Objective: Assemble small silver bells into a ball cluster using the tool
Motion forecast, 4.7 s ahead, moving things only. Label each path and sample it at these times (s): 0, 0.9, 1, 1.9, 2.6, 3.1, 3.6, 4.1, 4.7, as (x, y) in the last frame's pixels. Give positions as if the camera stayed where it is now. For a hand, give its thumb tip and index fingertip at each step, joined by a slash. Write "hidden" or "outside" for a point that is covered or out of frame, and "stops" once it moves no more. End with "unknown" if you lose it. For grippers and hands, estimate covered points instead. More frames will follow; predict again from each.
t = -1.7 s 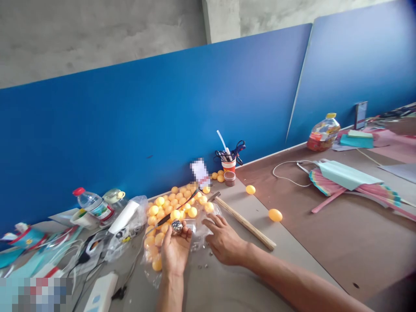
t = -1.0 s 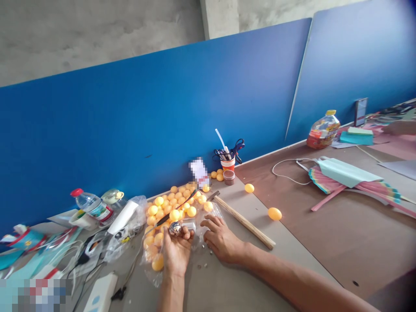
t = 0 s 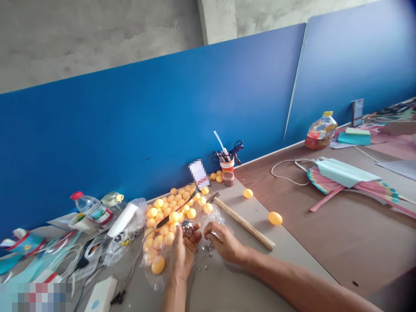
silver bell cluster ball: (187, 228) (198, 227) (198, 227) hidden (185, 228) (182, 228) (177, 233) stops
wooden-handled hammer: (240, 220) (240, 220) (240, 220) (240, 220) (236, 214) (228, 216) (207, 234) stops
small silver bell: (206, 237) (205, 228) (204, 228) (207, 228) hidden hidden hidden hidden hidden
left hand: (182, 222)/(190, 225) (194, 225)/(196, 221) (195, 226)/(197, 222) unknown
right hand: (209, 234)/(206, 238) (203, 229)/(205, 230) (203, 229)/(205, 230) (203, 229)/(208, 229) (231, 213)/(228, 210) (221, 209)/(220, 214) (209, 233)/(208, 240) (209, 232)/(208, 239) (210, 233)/(212, 242)

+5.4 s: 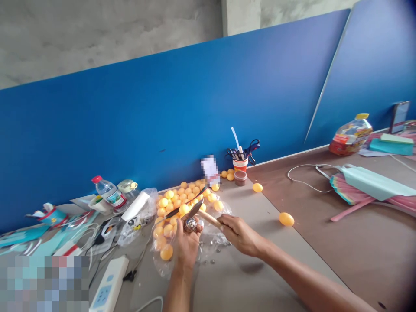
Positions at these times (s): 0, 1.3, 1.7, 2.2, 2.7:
silver bell cluster ball: (191, 224) (189, 227) (191, 227) (190, 226) (200, 227)
wooden-handled hammer: (221, 226) (248, 217) (252, 220) stops
small silver bell: hidden hidden hidden (217, 242) (217, 232)
left hand: (181, 216)/(189, 217) (188, 218)/(188, 220) (191, 219)/(191, 221) (188, 218)/(190, 220) (196, 218)/(200, 220)
right hand: (222, 227)/(224, 236) (231, 215)/(226, 215) (219, 243)/(221, 248) (221, 241)/(217, 244) (215, 229)/(217, 231)

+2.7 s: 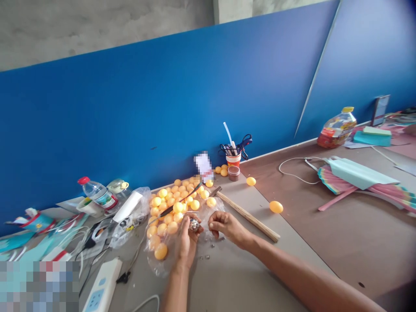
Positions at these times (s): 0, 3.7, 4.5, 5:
wooden-handled hammer: (245, 213) (245, 213) (241, 211) (233, 210)
right hand: (208, 226)/(211, 227) (209, 227)/(214, 230) (235, 207)/(233, 206) (227, 203)/(224, 209)

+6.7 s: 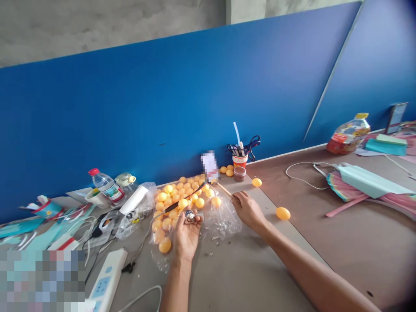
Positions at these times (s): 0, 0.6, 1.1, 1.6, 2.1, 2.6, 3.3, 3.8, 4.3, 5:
silver bell cluster ball: (190, 216) (193, 216) (189, 217) (188, 220) (190, 226) (191, 224) (203, 220) (207, 223) stops
wooden-handled hammer: (237, 201) (244, 208) (250, 214) stops
small silver bell: hidden hidden hidden hidden hidden (212, 239) (214, 226) stops
left hand: (184, 211)/(189, 208) (190, 213)/(191, 209) (187, 212)/(189, 211) (184, 212)/(187, 212) (188, 217)/(186, 215) (188, 212)/(189, 212) (199, 212)/(204, 211) (204, 214)/(209, 214) (206, 216)/(211, 216) (209, 217)/(210, 217)
right hand: (234, 199)/(233, 200) (239, 203)/(236, 202) (225, 240)/(223, 245) (223, 240)/(220, 238) (216, 245)/(217, 246) (214, 239)/(213, 240) (213, 227)/(215, 228) (212, 229)/(214, 229) (215, 229)/(216, 228) (216, 229)/(218, 228)

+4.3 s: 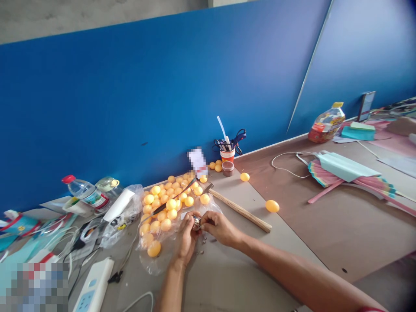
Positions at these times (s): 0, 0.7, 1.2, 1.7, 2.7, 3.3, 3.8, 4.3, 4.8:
silver bell cluster ball: (196, 223) (198, 224) (199, 224) (195, 222) (186, 219) (182, 218) (183, 218) (179, 217) (179, 217)
wooden-handled hammer: (237, 208) (237, 208) (237, 208) (237, 208) (234, 207) (211, 214) (211, 215) (223, 201) (232, 203)
right hand: (203, 228)/(204, 227) (204, 228)/(206, 227) (205, 227)/(207, 226) (204, 222)/(208, 223) (227, 202)/(226, 202) (214, 212)/(217, 220) (213, 214)/(217, 222) (221, 200)/(218, 201) (228, 199)/(226, 200)

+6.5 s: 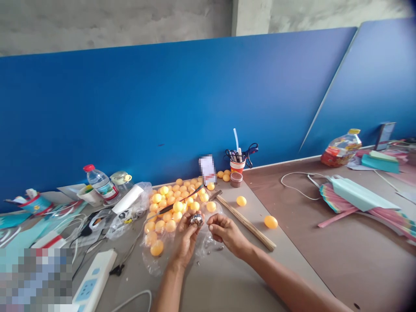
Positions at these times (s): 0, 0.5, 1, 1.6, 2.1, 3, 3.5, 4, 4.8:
silver bell cluster ball: (196, 219) (201, 221) (203, 223) (204, 224) (205, 224) (195, 219) (194, 218) (196, 217) (204, 221)
small silver bell: hidden hidden hidden hidden hidden hidden hidden (214, 246) (210, 226)
left hand: (198, 222)/(195, 213) (203, 224)/(200, 216) (206, 225)/(202, 216) (208, 226)/(206, 217) (210, 227)/(208, 217) (197, 220)/(194, 214) (195, 221)/(193, 210) (196, 222)/(194, 210) (206, 225)/(204, 215)
right hand: (208, 226)/(210, 227) (208, 227)/(211, 227) (209, 229)/(210, 229) (213, 230)/(215, 228) (211, 228)/(214, 227) (221, 221)/(218, 223) (229, 245)/(220, 249) (219, 247)/(215, 250) (214, 229)/(212, 232)

